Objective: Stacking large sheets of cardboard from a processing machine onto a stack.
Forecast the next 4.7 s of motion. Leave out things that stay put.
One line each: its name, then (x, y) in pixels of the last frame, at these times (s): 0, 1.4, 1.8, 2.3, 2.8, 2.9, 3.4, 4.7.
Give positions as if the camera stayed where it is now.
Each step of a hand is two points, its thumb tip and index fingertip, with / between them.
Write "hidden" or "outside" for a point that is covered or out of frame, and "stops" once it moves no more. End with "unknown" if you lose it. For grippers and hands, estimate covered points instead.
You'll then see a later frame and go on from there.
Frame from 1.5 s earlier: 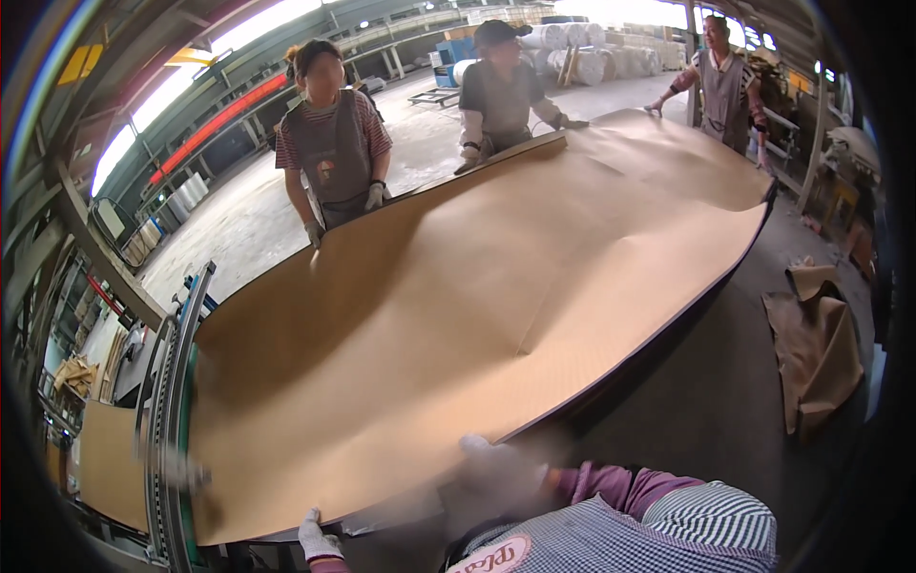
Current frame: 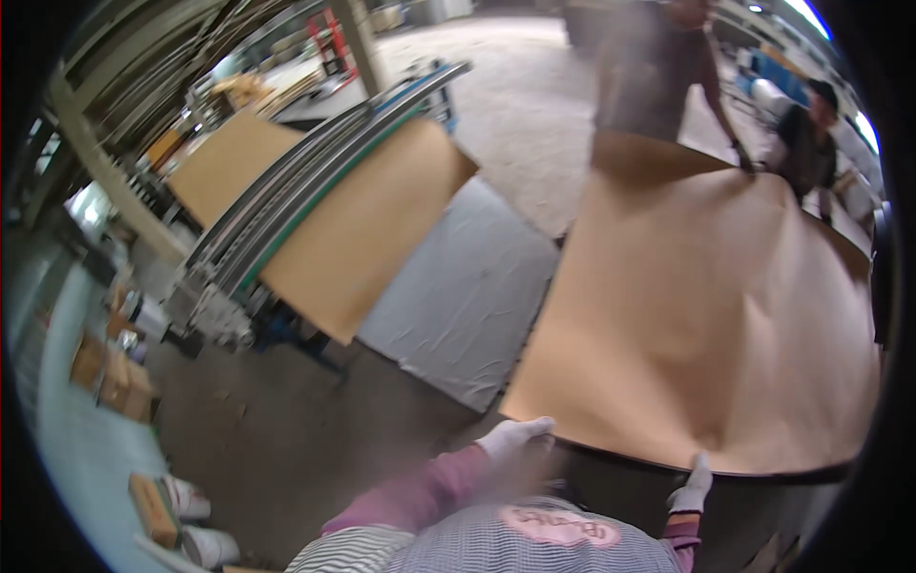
large brown cardboard sheet: (701, 315) (751, 316) stops
large brown cardboard sheet: (365, 229) (401, 236) (415, 192) (482, 228) (599, 249) (616, 252) (646, 273) (688, 301)
left hand: (546, 418)/(549, 430) (308, 296)/(325, 306) (287, 275)/(314, 269) (444, 370)/(461, 385) (442, 350)/(464, 359) (455, 354)/(471, 362) (555, 389)/(563, 398) (504, 389)/(500, 397)
right hand: (711, 452)/(702, 454) (408, 355)/(414, 326) (420, 323)/(448, 238) (502, 409)/(539, 367) (638, 430)/(631, 427) (655, 435)/(647, 427) (624, 430)/(603, 429) (652, 451)/(624, 455)

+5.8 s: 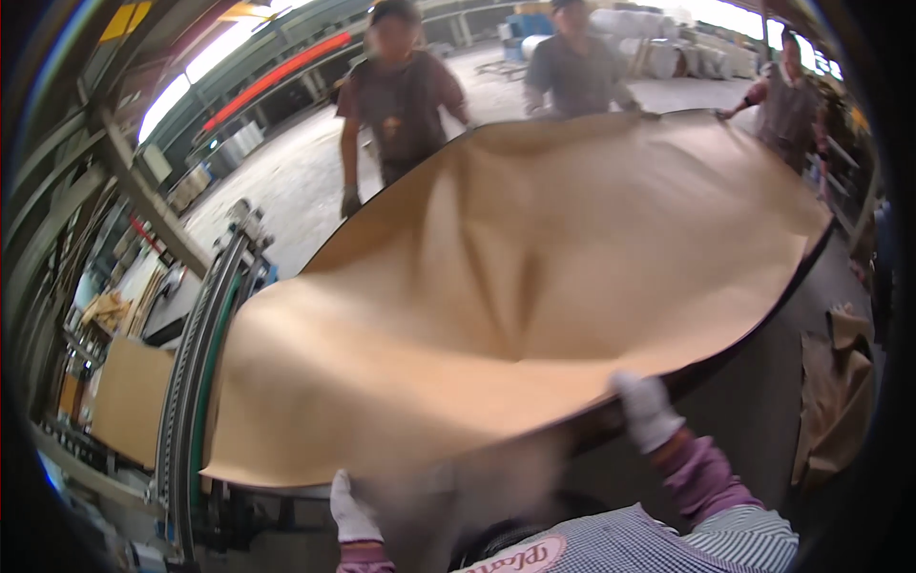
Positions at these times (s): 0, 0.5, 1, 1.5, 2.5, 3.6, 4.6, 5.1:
large brown cardboard sheet: (522, 286) (564, 297) (572, 299) (466, 334) stops
large brown cardboard sheet: hidden (234, 406) (234, 406) (234, 406) (248, 422) (287, 370) (433, 346) (437, 317)
left hand: (341, 472)/(355, 463) (402, 491)/(396, 491) (465, 479)/(468, 483) (382, 518)/(386, 525) (283, 495)/(276, 501) (293, 492)/(296, 483) (452, 488)/(468, 483) (389, 478)/(395, 481)
right hand: (619, 387)/(614, 388) (781, 306)/(759, 302) (693, 357)/(689, 357) (662, 455)/(663, 438) (403, 504)/(409, 501) (328, 471)/(327, 446) (558, 446)/(539, 461) (612, 434)/(590, 439)

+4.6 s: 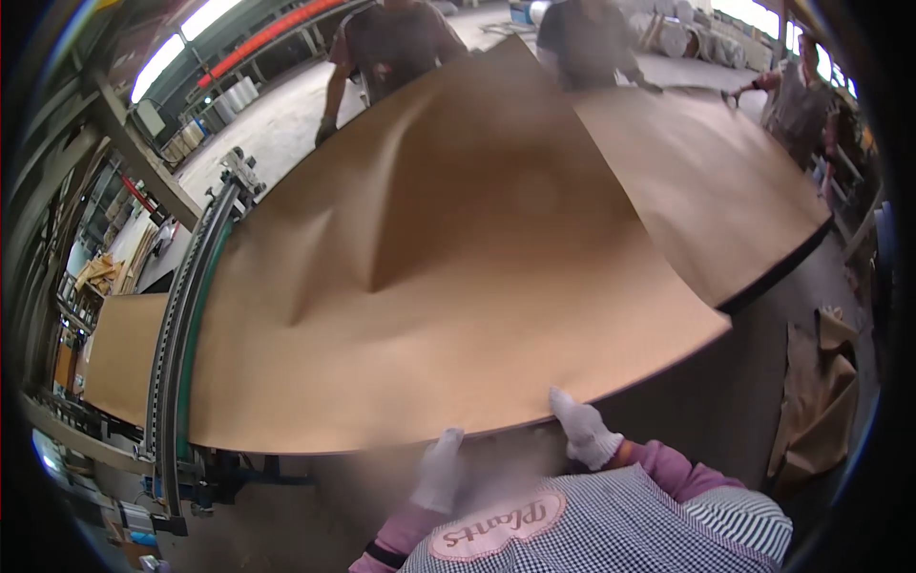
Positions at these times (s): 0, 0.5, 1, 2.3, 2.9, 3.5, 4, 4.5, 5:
large brown cardboard sheet: (437, 279) (447, 250) (485, 249) (487, 248) (578, 226) (600, 220) stops
large brown cardboard sheet: hidden hidden hidden (222, 352) (222, 352) (222, 352) (220, 385) (208, 345) (229, 314)
left hand: (446, 432)/(461, 428) (384, 418)/(390, 422) (349, 423)/(370, 422) (283, 425)/(285, 422) (432, 403)/(430, 392) (355, 459)/(359, 465) (258, 437)/(261, 438) (221, 427)/(234, 427) (212, 416)/(224, 418)
right hand: (554, 393)/(534, 407) (609, 381)/(587, 385) (535, 384)/(518, 399) (562, 329)/(554, 357) (643, 337)/(640, 339) (590, 385)/(589, 386) (392, 481)/(410, 482) (336, 416)/(337, 418) (449, 391)/(455, 379)

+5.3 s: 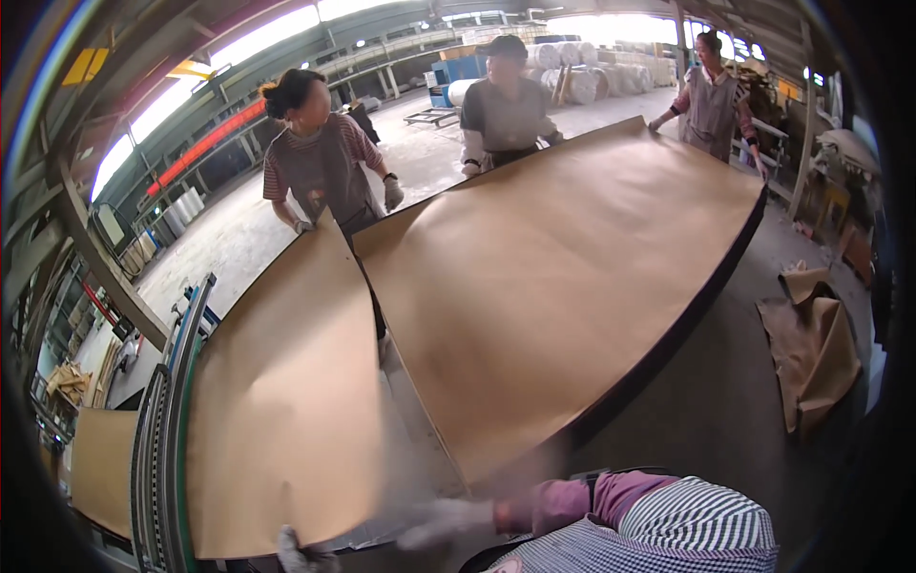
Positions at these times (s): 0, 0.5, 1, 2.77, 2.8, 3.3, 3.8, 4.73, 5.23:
large brown cardboard sheet: (286, 401) (327, 407) (333, 390) (355, 391) (356, 395) (353, 393) (455, 336) (471, 354) (542, 299)
left hand: (280, 529)/(293, 528) (381, 556)/(373, 541) (447, 505)/(441, 487) (314, 506)/(314, 508) (307, 511)/(308, 514) (310, 525)/(311, 531) (326, 515)/(325, 510) (381, 516)/(389, 521) (296, 566)/outside
right hand: (416, 542)/(397, 512) (477, 489)/(471, 480) (517, 443)/(508, 402) (539, 397)/(533, 415) (537, 396)/(529, 410) (574, 351)/(565, 360) (646, 303)/(641, 298) (618, 390)/(610, 393) (532, 500)/(529, 507)

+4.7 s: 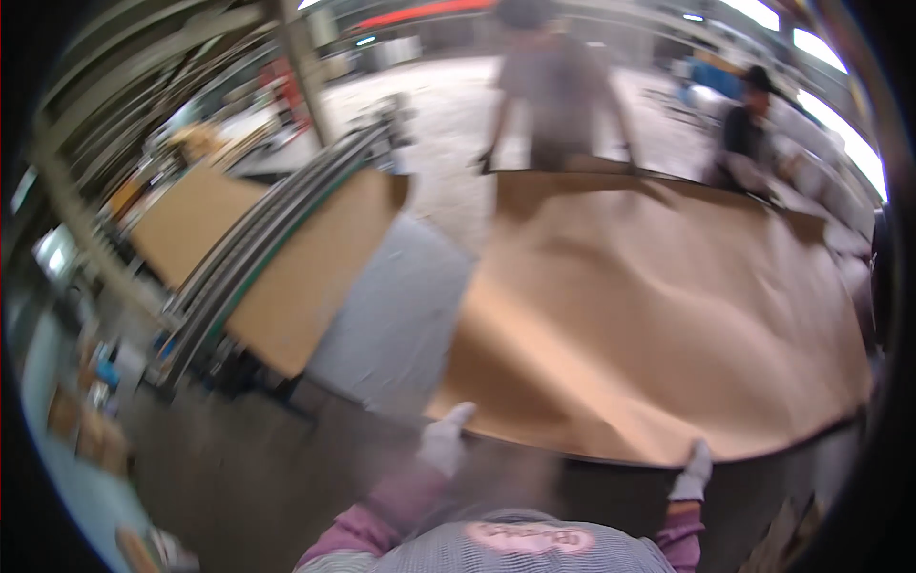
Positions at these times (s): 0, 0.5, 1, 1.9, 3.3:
large brown cardboard sheet: (651, 315) (681, 326) stops
large brown cardboard sheet: (315, 272) (315, 272) (319, 298) (391, 238) (568, 302)
left hand: (471, 400)/(471, 410) (316, 391)/(299, 399) (310, 364)/(318, 374) (349, 345)/(347, 336) (634, 469)/(637, 448)
right hand: (701, 443)/(692, 441) (573, 480)/(563, 484) (414, 436)/(405, 443) (421, 374)/(423, 341) (613, 466)/(616, 447)

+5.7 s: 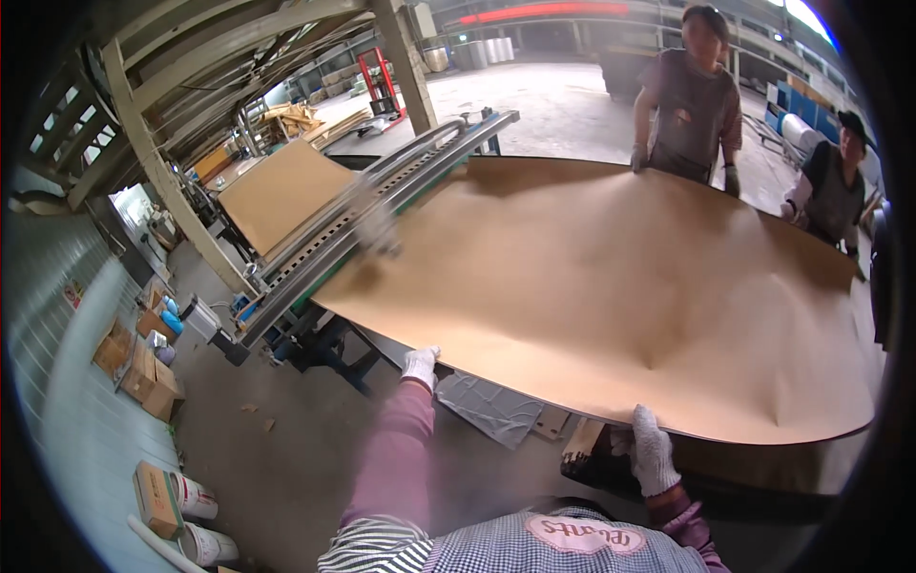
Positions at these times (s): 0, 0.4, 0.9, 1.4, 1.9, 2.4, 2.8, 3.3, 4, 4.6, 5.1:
large brown cardboard sheet: (601, 294) (699, 331) (738, 364) (726, 347) (750, 360) stops
large brown cardboard sheet: hidden (436, 239) (436, 239) (436, 239) (436, 239) (401, 250) (434, 218) (540, 227) (659, 304) (713, 312) (676, 289)
left hand: (443, 343)/(442, 347) (445, 346)/(442, 346) (577, 431)/(582, 429) (555, 440)/(554, 455) (393, 359)/(371, 364) (396, 343)/(396, 352) (363, 336)/(368, 342) (474, 330)/(480, 304) (634, 422)/(649, 400) (501, 382)/(520, 396) (613, 408)/(618, 424)
right hand: (646, 409)/(626, 420) (784, 415)/(769, 419) (733, 524)/(730, 512) (690, 471)/(680, 473) (571, 478)/(561, 483) (478, 401)/(467, 407) (446, 318)/(456, 319) (602, 422)/(612, 382) (629, 462)/(637, 432) (735, 459)/(725, 473) (653, 451)/(631, 455)

